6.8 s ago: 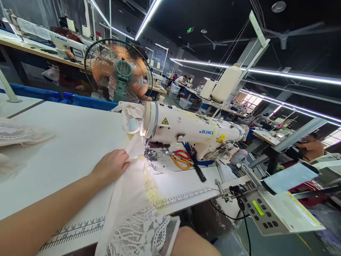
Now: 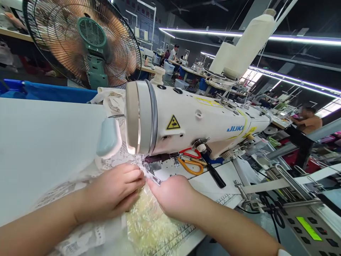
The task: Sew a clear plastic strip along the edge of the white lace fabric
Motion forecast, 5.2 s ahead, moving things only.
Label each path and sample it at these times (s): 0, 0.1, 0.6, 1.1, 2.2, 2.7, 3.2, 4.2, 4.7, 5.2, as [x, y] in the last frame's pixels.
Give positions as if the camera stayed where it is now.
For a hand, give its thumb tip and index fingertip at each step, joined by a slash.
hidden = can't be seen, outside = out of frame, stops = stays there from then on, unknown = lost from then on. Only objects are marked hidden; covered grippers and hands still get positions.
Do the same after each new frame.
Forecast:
white lace fabric piece: [91, 210] [91, 208] [96, 196] [88, 205] [122, 215] [123, 210] [130, 205] [133, 194] [130, 185] [135, 181]
small metal thread snips: hidden hidden hidden hidden [134, 168] [135, 161] [133, 157] hidden hidden [122, 200]
left hand: [136, 190]/[148, 189] [135, 187]/[146, 187] [134, 171]/[141, 170] [108, 180]/[115, 190] [119, 183]/[136, 173] [123, 173]/[137, 167] [119, 176]/[128, 171] [118, 171]/[119, 156] [122, 163]/[114, 154] [125, 161]/[125, 162]
right hand: [164, 203]/[147, 179] [163, 204]/[147, 178] [160, 205]/[146, 175] [147, 233]/[145, 220] [139, 226]/[139, 231] [142, 214]/[140, 218] [152, 217]/[149, 203] [150, 196]/[146, 176] [148, 196]/[146, 178] [153, 202]/[151, 190]

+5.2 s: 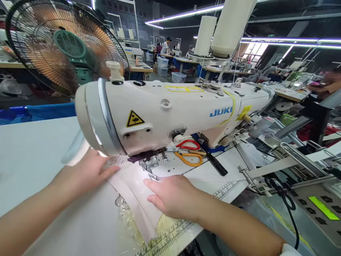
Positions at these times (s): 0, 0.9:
white lace fabric piece: [131, 181] [119, 168]
left hand: [117, 164]/[120, 165] [138, 221]/[152, 211]
right hand: [149, 199]/[148, 188] [164, 223]/[164, 215]

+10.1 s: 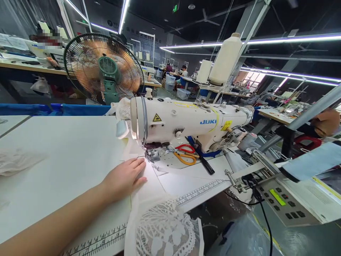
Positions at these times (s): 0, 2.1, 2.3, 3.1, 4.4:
white lace fabric piece: [157, 217] hidden [139, 183] hidden [119, 193]

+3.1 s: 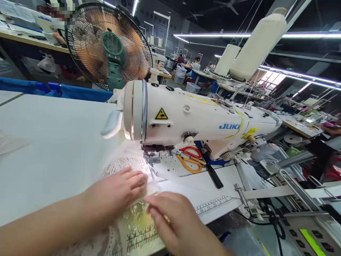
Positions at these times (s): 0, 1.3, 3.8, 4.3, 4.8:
white lace fabric piece: hidden [106, 201] [121, 195] [125, 188] [125, 185]
small metal thread snips: hidden hidden hidden [138, 156] [135, 149]
right hand: [147, 218]/[133, 211] [158, 198]/[146, 172] [144, 192]/[142, 175] [145, 186]/[143, 171] [153, 194]/[147, 186]

